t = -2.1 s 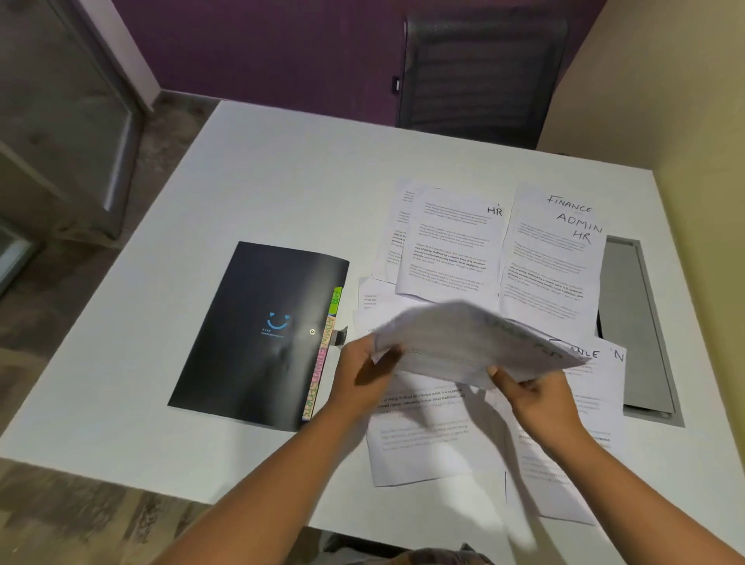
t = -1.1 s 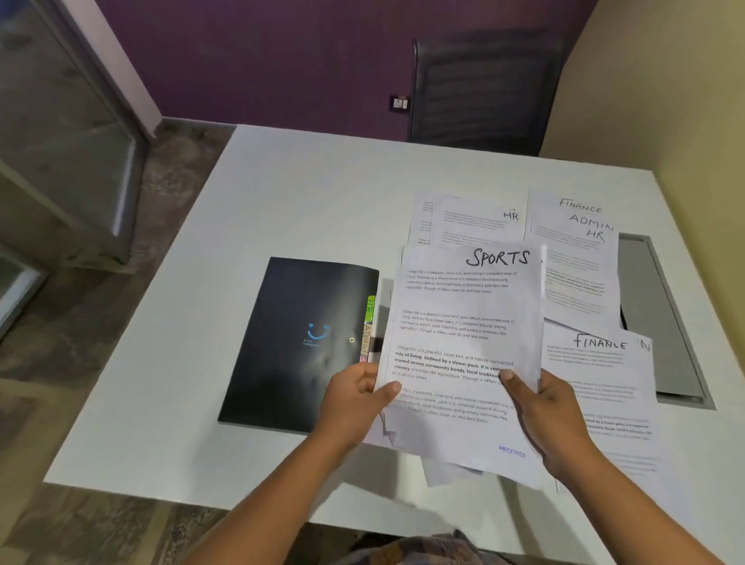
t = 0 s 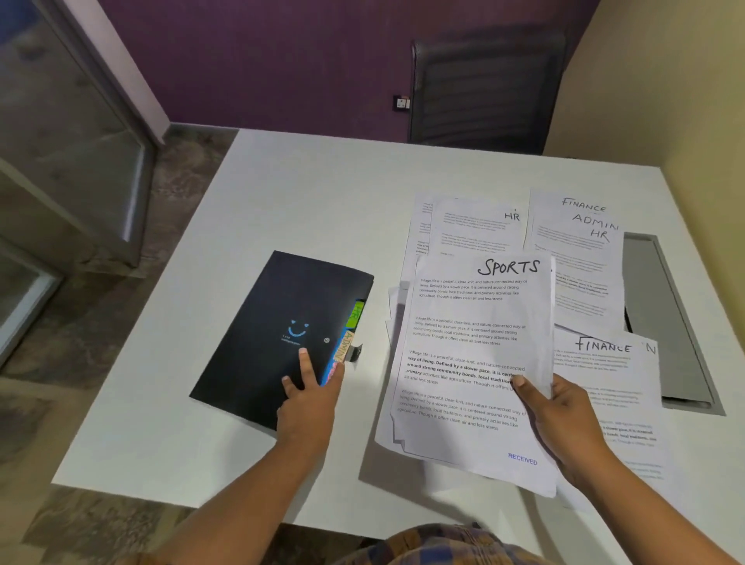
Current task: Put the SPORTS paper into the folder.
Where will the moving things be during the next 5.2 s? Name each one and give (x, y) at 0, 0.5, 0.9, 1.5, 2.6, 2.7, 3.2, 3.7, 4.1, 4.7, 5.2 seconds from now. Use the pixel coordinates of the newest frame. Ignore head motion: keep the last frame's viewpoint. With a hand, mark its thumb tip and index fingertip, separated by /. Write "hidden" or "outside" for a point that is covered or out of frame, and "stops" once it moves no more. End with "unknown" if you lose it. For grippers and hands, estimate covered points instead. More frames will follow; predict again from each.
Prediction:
SPORTS papers: (475, 363) (476, 350) (471, 343) (459, 331) (409, 297) (400, 300) (386, 314) (374, 303) (363, 296) (371, 280) (357, 310)
black smiley-face folder: (285, 338) (286, 316) (294, 314) (287, 309) (324, 310) (322, 309) (314, 307) (313, 307) (316, 309) (323, 309) (334, 305)
left hand: (322, 416)/(334, 359) (310, 366)/(275, 325) (321, 359)/(281, 307) (288, 367)/(287, 306) (355, 351)/(340, 323) (371, 359)/(346, 327) (352, 382)/(321, 319) (356, 381)/(320, 318) (365, 384)/(327, 319) (334, 380)/(321, 321) (358, 385)/(340, 321)
right hand: (514, 376)/(506, 375) (510, 358)/(503, 357) (508, 349)/(501, 348) (499, 335)/(493, 333) (452, 283)/(451, 298) (445, 284)/(448, 301) (431, 293)/(438, 309) (418, 291)/(425, 307) (410, 284)/(409, 292) (431, 269)/(419, 281) (373, 317)/(385, 295)

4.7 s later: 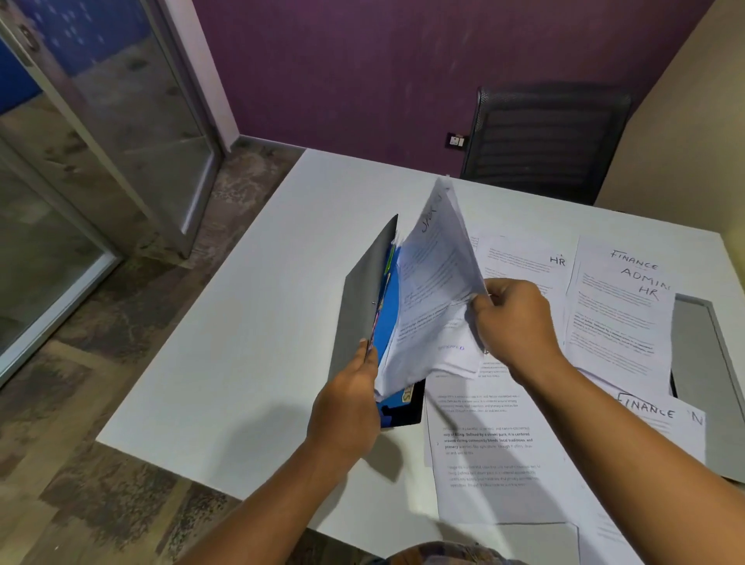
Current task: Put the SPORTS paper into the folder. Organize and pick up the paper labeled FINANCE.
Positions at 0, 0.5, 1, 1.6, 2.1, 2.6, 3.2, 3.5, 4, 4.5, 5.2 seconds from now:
SPORTS papers: (433, 297) (412, 324) (416, 296) (424, 340) (424, 340) hidden hidden hidden hidden hidden hidden
black smiley-face folder: (368, 320) (378, 319) (383, 313) (387, 325) (374, 338) (357, 332) stops
FINANCE sheet with small bold heading: (489, 443) (489, 443) (489, 443) (489, 443) (489, 443) (489, 443) (489, 443) (489, 443) (614, 460) (612, 454) (589, 437)
FINANCE sheet with large heading: (658, 440) (658, 440) (658, 440) (658, 440) (658, 440) (658, 440) (658, 440) (658, 440) outside outside outside
left hand: (372, 389)/(368, 330) (393, 398)/(385, 334) (393, 375)/(390, 329) (409, 387)/(398, 336) (410, 403)/(410, 363) (397, 404)/(396, 374) (414, 429)/(406, 382) (421, 424)/(406, 378) (446, 441)/(426, 404) (472, 476)/(467, 441) (460, 449)/(425, 420)
right hand: (482, 297)/(468, 307) (416, 335)/(430, 316) (412, 361)/(411, 352) (454, 371)/(451, 386) (442, 405)/(444, 405) (522, 460)/(515, 456) (554, 510)/(546, 509) (560, 510)/(559, 513) (637, 532)/(638, 492) (654, 559)/(648, 495) (670, 530)/(705, 525)

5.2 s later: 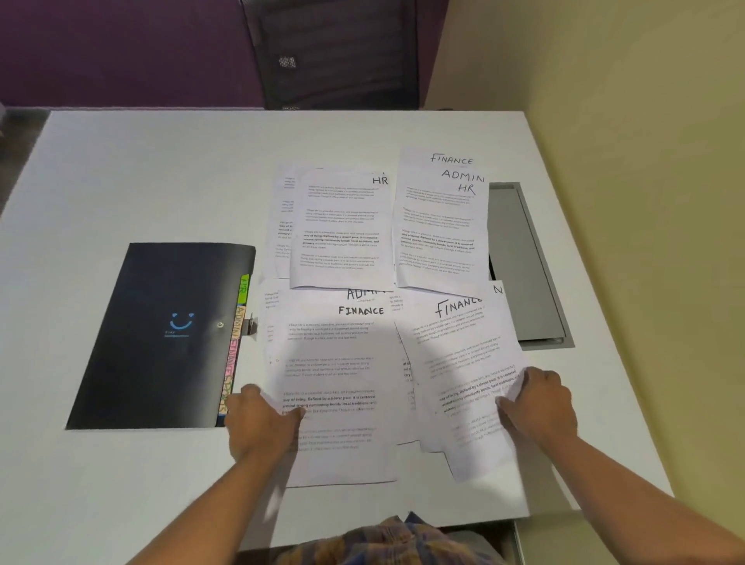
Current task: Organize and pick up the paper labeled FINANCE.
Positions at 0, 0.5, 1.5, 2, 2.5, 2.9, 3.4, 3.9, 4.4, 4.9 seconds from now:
FINANCE sheet with small bold heading: (340, 387) (338, 388) (357, 346) (392, 239) (428, 232) hidden hidden hidden hidden hidden
FINANCE sheet with large heading: (468, 379) (474, 375) (502, 315) (419, 352) (427, 337) (421, 370) (417, 350) (416, 307) (385, 231) (372, 206)
HR sheet: (442, 237) (442, 237) (442, 237) (442, 237) (442, 237) (442, 237) (442, 237) (442, 237) (442, 237) (446, 212)
left hand: (304, 411)/(263, 396) (286, 393)/(281, 415) (311, 357)/(325, 355) (321, 341)/(354, 349) (354, 369)/(364, 355) (362, 350)/(362, 331) (364, 349)/(366, 332) (356, 323)/(365, 322) (330, 260)/(338, 255) (323, 238)/(331, 232)
right hand: (496, 401)/(523, 384) (501, 402)/(534, 376) (555, 328)/(546, 325) (463, 358)/(453, 349) (464, 357)/(457, 350) (451, 361)/(451, 340) (454, 346)/(449, 328) (460, 305)/(451, 296) (468, 240)/(474, 260) (445, 249)/(472, 245)

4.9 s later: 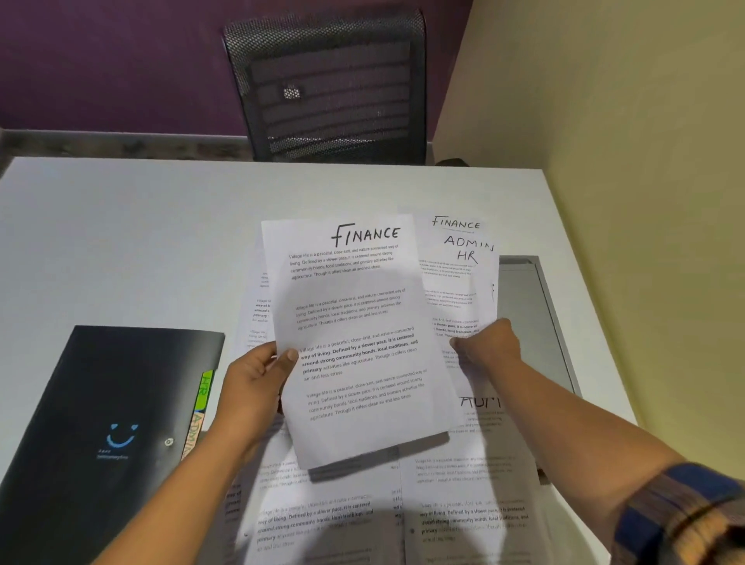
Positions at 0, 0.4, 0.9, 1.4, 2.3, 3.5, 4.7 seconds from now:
FINANCE sheet with large heading: (355, 335) (353, 341) (368, 336) (363, 333) (366, 342) (341, 399) (378, 365)
FINANCE sheet with thin heading: (451, 221) (451, 221) (448, 221) (438, 223) (463, 225) (518, 337) (407, 496)
HR sheet: (452, 297) (447, 297) (450, 298) (447, 303) (428, 330) stops
ADMIN sheet: (480, 256) (479, 260) (481, 248) (479, 268) (469, 285) hidden (483, 290)
left hand: (296, 353)/(306, 345) (296, 356)/(306, 348) (309, 348)/(320, 344) (304, 344)/(315, 337) (307, 353)/(319, 345) (293, 415)/(309, 409) (304, 514)/(315, 486)
right hand: (450, 342)/(482, 336) (452, 336)/(496, 333) (467, 340)/(482, 328) (480, 313)/(479, 324) (498, 313)/(499, 327) (636, 408)/(648, 418) (477, 530)/(460, 507)

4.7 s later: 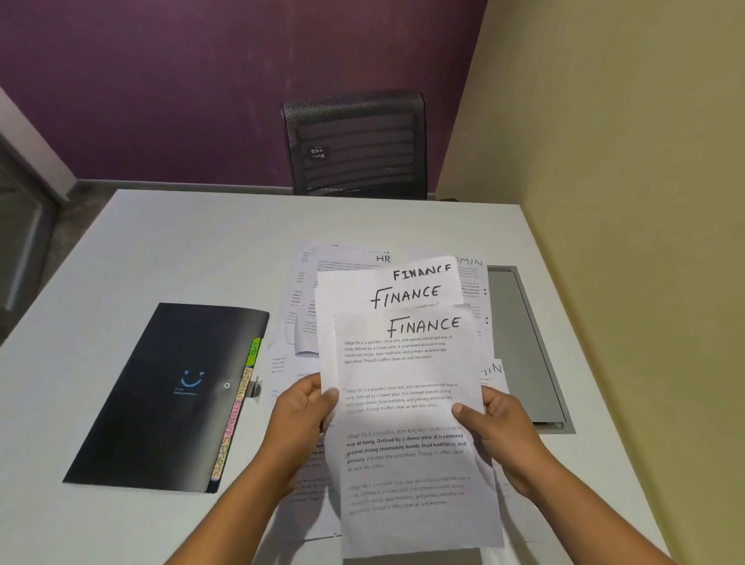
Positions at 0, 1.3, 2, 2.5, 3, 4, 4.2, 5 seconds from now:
FINANCE sheet with thin heading: (410, 419) (395, 364) (389, 330) (412, 332) (410, 338) (443, 323) (464, 261) (414, 277)
FINANCE sheet with wide heading: (294, 291) (294, 291) (294, 291) (296, 281) (299, 273) (366, 334) (400, 367) (403, 417)
left hand: (339, 392)/(346, 377) (348, 370)/(348, 361) (312, 307)/(307, 312) (321, 317)/(285, 311) (298, 291)/(305, 299) (304, 328)/(324, 344) (333, 367)/(351, 375) (354, 405)/(356, 386)
right hand: (456, 409)/(445, 396) (430, 381)/(429, 375) (432, 347)/(425, 346) (448, 348)/(443, 348) (448, 352)/(444, 353) (445, 366)/(438, 368) (453, 373)/(443, 368) (482, 371)/(451, 376)

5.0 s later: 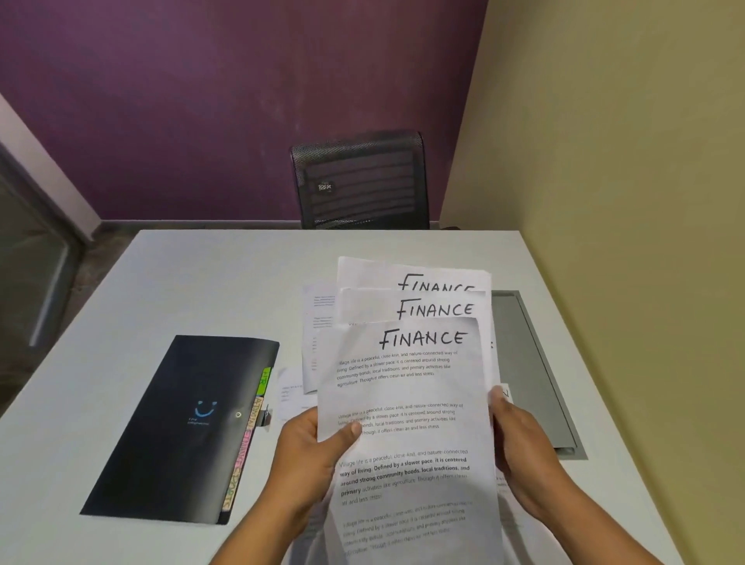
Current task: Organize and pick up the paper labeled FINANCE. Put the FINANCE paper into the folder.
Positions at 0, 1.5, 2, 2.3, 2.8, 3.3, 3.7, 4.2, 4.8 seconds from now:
black smiley-face folder: (189, 423) (189, 423) (189, 423) (189, 423) (189, 423) (189, 423) (189, 423) (190, 418) (183, 397)
FINANCE sheet with wide heading: (410, 443) (386, 422) (373, 427) (352, 453) (305, 448) (336, 467) (332, 468) (342, 465) (340, 451)
left hand: (359, 430)/(361, 412) (353, 424)/(347, 426) (332, 439)/(327, 443) (291, 442)/(290, 432) (240, 466)/(243, 461) (230, 506)/(190, 464) (226, 491)/(192, 438) (215, 491)/(230, 431) (188, 473)/(175, 420)
right hand: (482, 394)/(452, 399) (429, 441)/(419, 426) (427, 445)/(409, 437) (401, 423)/(387, 423) (333, 455)/(327, 453) (360, 472)/(355, 480) (356, 470)/(353, 476) (367, 467)/(360, 468) (365, 454)/(360, 453)

